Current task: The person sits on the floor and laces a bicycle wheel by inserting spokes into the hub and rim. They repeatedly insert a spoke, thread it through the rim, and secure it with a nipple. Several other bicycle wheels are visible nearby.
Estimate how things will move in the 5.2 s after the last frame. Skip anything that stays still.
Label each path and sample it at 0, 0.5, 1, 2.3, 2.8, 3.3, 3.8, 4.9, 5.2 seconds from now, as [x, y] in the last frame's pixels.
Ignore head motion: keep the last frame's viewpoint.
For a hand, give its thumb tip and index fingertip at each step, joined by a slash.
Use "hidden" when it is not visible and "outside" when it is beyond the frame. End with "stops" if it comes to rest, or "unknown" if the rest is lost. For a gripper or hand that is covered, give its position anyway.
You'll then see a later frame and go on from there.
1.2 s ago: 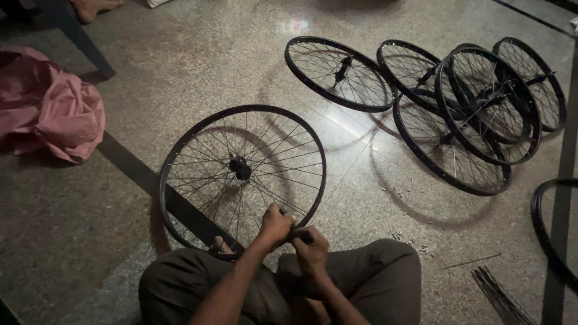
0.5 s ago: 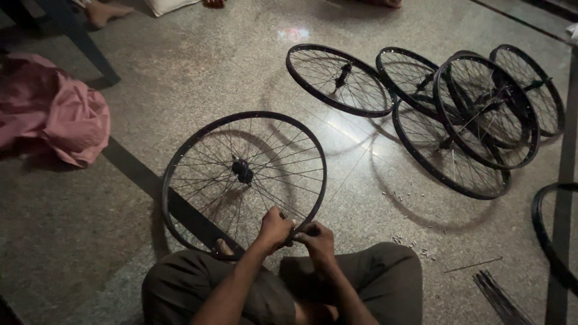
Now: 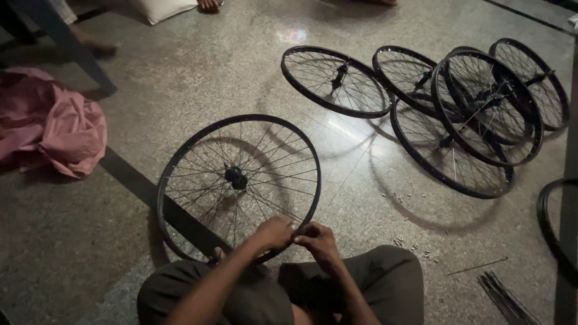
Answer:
left hand: [294, 230]/[289, 229] [298, 225]/[292, 227] [290, 228]/[291, 226] [288, 237]/[285, 242] [289, 239]/[287, 235] [296, 222]/[294, 224] [300, 224]/[299, 230] stops
right hand: [297, 238]/[299, 235] [302, 232]/[303, 232] [321, 225]/[319, 223] [313, 227]/[311, 225] [307, 233]/[305, 231] [313, 236]/[310, 230] [306, 238]/[305, 233] stops

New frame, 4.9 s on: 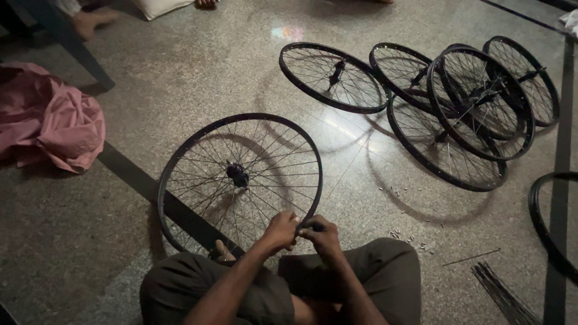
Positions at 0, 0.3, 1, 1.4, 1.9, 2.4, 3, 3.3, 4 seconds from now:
left hand: [298, 217]/[298, 224] [299, 217]/[297, 225] [298, 218]/[297, 227] [299, 216]/[294, 220] [299, 223]/[296, 227] [298, 220]/[291, 222] [296, 224]/[291, 230] [295, 225]/[291, 228] [287, 231]/[279, 234]

